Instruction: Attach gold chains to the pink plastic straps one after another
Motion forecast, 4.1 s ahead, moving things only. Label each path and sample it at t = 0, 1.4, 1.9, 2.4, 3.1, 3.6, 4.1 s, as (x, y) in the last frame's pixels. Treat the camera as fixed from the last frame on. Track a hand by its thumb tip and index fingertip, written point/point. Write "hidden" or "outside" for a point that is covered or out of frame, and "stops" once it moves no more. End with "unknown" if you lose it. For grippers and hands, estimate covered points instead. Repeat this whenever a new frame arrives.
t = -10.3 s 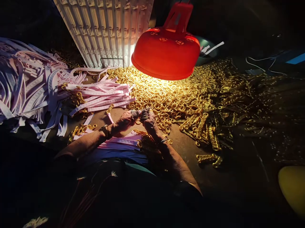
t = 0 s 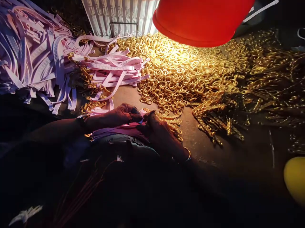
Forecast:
pink plastic strap: (136, 123) (127, 115) hidden hidden hidden hidden hidden
gold chain: (152, 117) (158, 119) hidden hidden hidden hidden hidden
pink plastic strap: hidden hidden (107, 71) (110, 66) (111, 80) (112, 90) (114, 91)
gold chain: hidden hidden hidden (203, 115) (180, 86) (166, 69) (164, 88)
left hand: (146, 119)/(139, 120) (114, 113)/(110, 117) (124, 78)/(124, 76) (126, 71)/(126, 70) unknown
right hand: (138, 125)/(142, 120) (151, 120)/(153, 118) unknown

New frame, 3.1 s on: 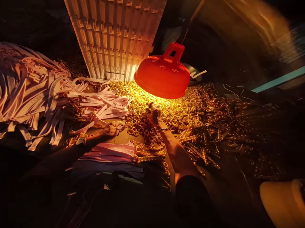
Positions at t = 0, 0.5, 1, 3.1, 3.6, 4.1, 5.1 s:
pink plastic strap: (101, 116) (101, 126) (102, 126) hidden (105, 125) (105, 125) (121, 156)
gold chain: (158, 123) (147, 109) (146, 123) (151, 125) (140, 134) (137, 131) (136, 156)

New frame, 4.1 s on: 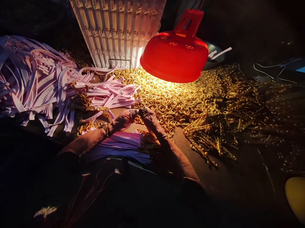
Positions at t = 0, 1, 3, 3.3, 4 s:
pink plastic strap: (111, 114) (128, 143) hidden hidden hidden
gold chain: (144, 119) (143, 143) hidden hidden hidden
left hand: (142, 110)/(138, 113) (139, 146)/(133, 147) (120, 98)/(120, 97) (120, 97)/(121, 92) (118, 98)/(117, 96)
right hand: (139, 108)/(143, 114) (131, 149)/(137, 144) (190, 114)/(203, 114) unknown

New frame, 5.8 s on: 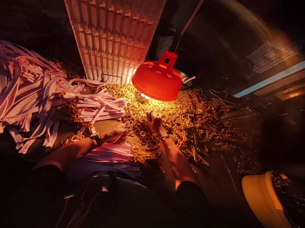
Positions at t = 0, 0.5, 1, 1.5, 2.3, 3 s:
pink plastic strap: (114, 136) (112, 132) (112, 132) (118, 128) (121, 130) (121, 127)
gold chain: (151, 120) (149, 114) (147, 110) (144, 126) (134, 132) (134, 132)
left hand: (135, 129)/(132, 131) (129, 126)/(130, 130) (130, 122)/(131, 125) (131, 128)/(129, 129) (135, 130)/(135, 128) (133, 127)/(130, 130)

